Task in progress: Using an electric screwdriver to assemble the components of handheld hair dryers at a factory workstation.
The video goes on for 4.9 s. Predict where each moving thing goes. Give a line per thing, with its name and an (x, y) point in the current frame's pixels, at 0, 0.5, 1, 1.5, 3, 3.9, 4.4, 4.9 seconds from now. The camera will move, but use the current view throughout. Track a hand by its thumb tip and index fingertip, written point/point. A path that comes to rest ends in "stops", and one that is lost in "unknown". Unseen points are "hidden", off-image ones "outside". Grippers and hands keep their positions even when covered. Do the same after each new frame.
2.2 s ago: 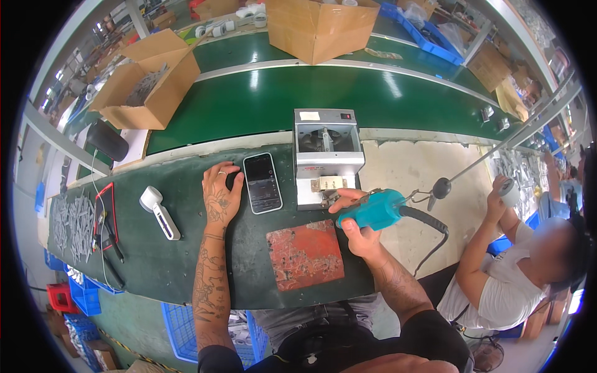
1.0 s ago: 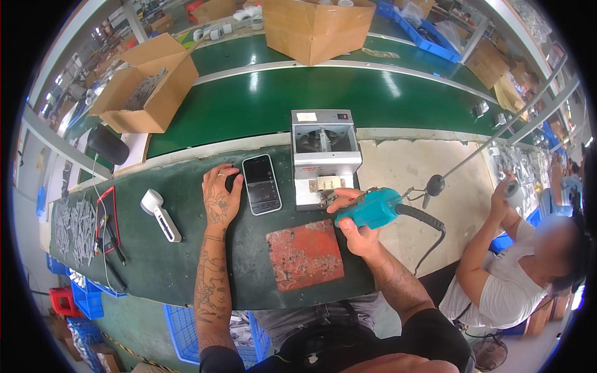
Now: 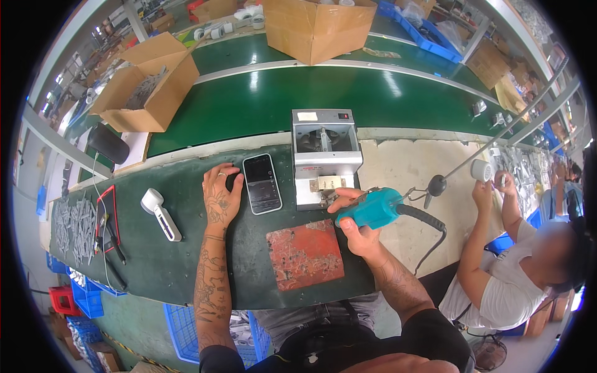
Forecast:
teal electric screwdriver: (371, 209) (372, 208) (372, 208) (367, 208) (384, 206) (385, 208) (429, 230) (442, 244)
right hand: (337, 221)/(341, 190) (337, 220)/(341, 189) (338, 221)/(342, 191) (338, 220)/(340, 188) (357, 211)/(358, 178) (362, 217)/(359, 179) (408, 236)/(414, 207) (428, 250)/(436, 218)

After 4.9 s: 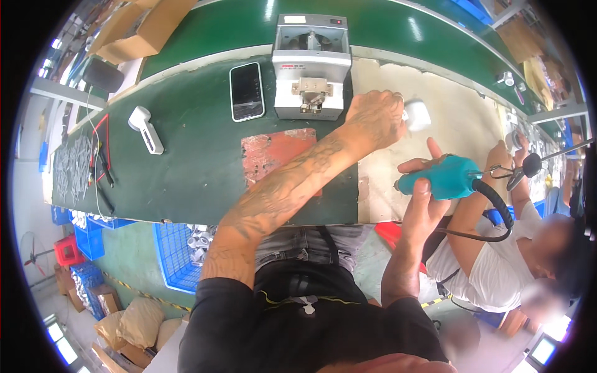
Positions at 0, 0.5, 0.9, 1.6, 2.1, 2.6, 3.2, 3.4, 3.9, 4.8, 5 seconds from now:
teal electric screwdriver: (440, 178) (416, 170) (385, 130) (370, 126) (369, 125) (370, 128) (355, 59) (346, 57) (359, 87) (348, 92) (358, 79)
white handheld hair dryer: (403, 117) (321, 159) (318, 161) (315, 163) (313, 163) (314, 162) (312, 159) (308, 153) stops
left hand: (402, 122)/(390, 111) (319, 168)/(317, 151) (322, 171)/(321, 151) (321, 174)/(315, 154) (321, 174)/(309, 160) (323, 172)/(314, 154) (319, 168)/(316, 147) (317, 163)/(316, 138) (318, 164)/(315, 138) (318, 164)/(308, 141) (315, 159)/(312, 137)
right hand: (421, 178)/(437, 147) (432, 183)/(386, 133) (412, 135)/(351, 104) (377, 136)/(336, 105) (369, 134)/(332, 102) (373, 143)/(331, 104) (339, 43)/(322, 46) (321, 50)/(314, 55) (344, 76)/(328, 79) (328, 94)/(323, 100) (339, 66)/(329, 69)

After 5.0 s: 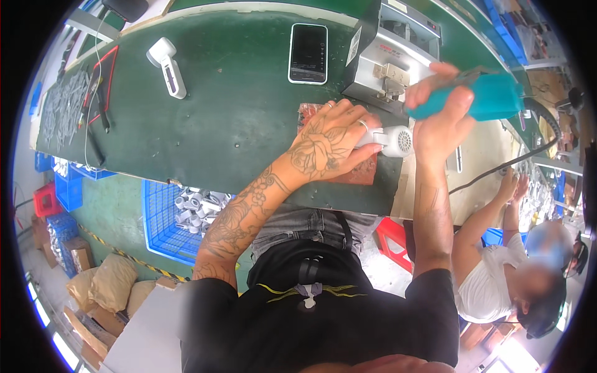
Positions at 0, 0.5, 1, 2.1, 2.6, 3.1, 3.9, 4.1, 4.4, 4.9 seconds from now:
teal electric screwdriver: (465, 100) (454, 73) (459, 131) (470, 204) (470, 227) (470, 227) (475, 199) (472, 170) (467, 159) (468, 154)
white handheld hair dryer: (371, 138) (371, 139) (373, 138) (350, 143) (186, 74) stops
white handheld hair dryer: (454, 145) (454, 145) (454, 145) (454, 145) (454, 145) (449, 134) (386, 154) (379, 156) stops
left hand: (373, 147)/(374, 124) (367, 140)/(377, 126) (372, 143)/(370, 129) (334, 157)/(344, 143) (399, 128)/(406, 108) (457, 152)/(443, 125) (379, 161)/(387, 143) (377, 162)/(380, 145) (379, 168)/(378, 151) (378, 164)/(373, 151)
right hand: (464, 85)/(430, 73) (445, 56)/(422, 55) (464, 132)/(425, 102) (488, 230)/(451, 175) (471, 245)/(448, 197) (470, 242)/(452, 198) (486, 217)/(451, 162) (486, 189)/(443, 128) (481, 173)/(438, 119) (475, 165)/(433, 115)

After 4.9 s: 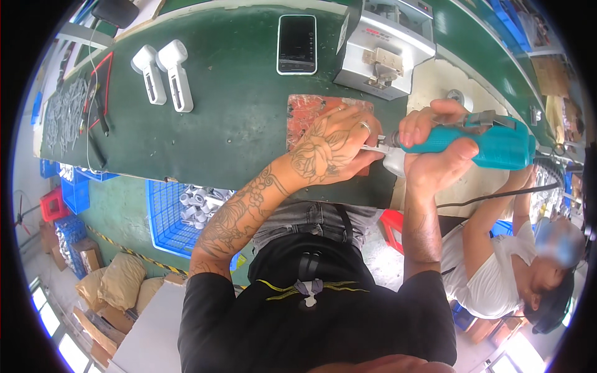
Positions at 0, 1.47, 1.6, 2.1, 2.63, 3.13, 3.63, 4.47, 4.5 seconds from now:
teal electric screwdriver: (466, 141) (459, 56) (450, 47) (459, 88) (442, 87) (464, 59) (457, 80) (449, 124) (448, 124)
white handheld hair dryer: (373, 147) (367, 132) stops
left hand: (374, 154)/(366, 141) (370, 142)/(371, 118) (371, 141)/(370, 116) (371, 141)/(367, 115) (370, 142)/(359, 117) (363, 132)/(365, 114) (362, 133)/(365, 114) (365, 141)/(363, 118) (366, 141)/(364, 118)
right hand: (473, 153)/(428, 100) (452, 37)/(422, 27) (437, 28)/(412, 28) (457, 75)/(423, 62) (430, 82)/(405, 80) (459, 40)/(427, 32) (451, 62)/(417, 55) (441, 129)/(417, 109) (441, 131)/(417, 109)

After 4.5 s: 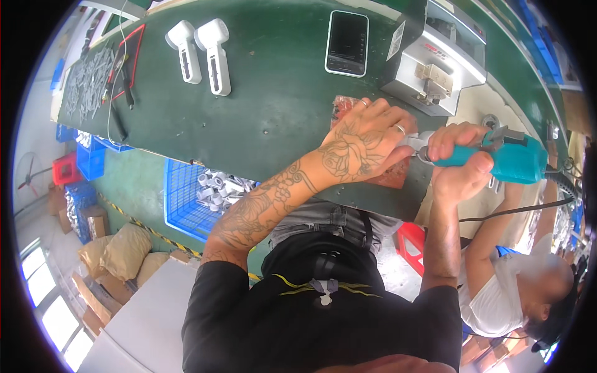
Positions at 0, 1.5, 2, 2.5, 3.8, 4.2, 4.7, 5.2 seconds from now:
teal electric screwdriver: (490, 157) (486, 250) (495, 221) (520, 142) (495, 120) (493, 125) (509, 89) (511, 142)
white handheld hair dryer: (404, 143) (230, 47) stops
white handheld hair dryer: (491, 149) (493, 146) (443, 163) (417, 155) (407, 139) (406, 140) (407, 139) (413, 142)
left hand: (404, 154)/(405, 131) (494, 158)/(479, 142) (422, 164)/(427, 148) (416, 153)/(419, 136) (409, 152)/(411, 125) (411, 155)/(406, 130) (407, 143)/(411, 126) (406, 141)/(411, 125)
right hand: (484, 164)/(462, 135) (476, 261)/(469, 216) (499, 233)/(479, 184) (538, 148)/(493, 87) (486, 110)/(462, 95) (488, 118)/(460, 107) (501, 66)/(476, 57) (515, 132)/(478, 103)

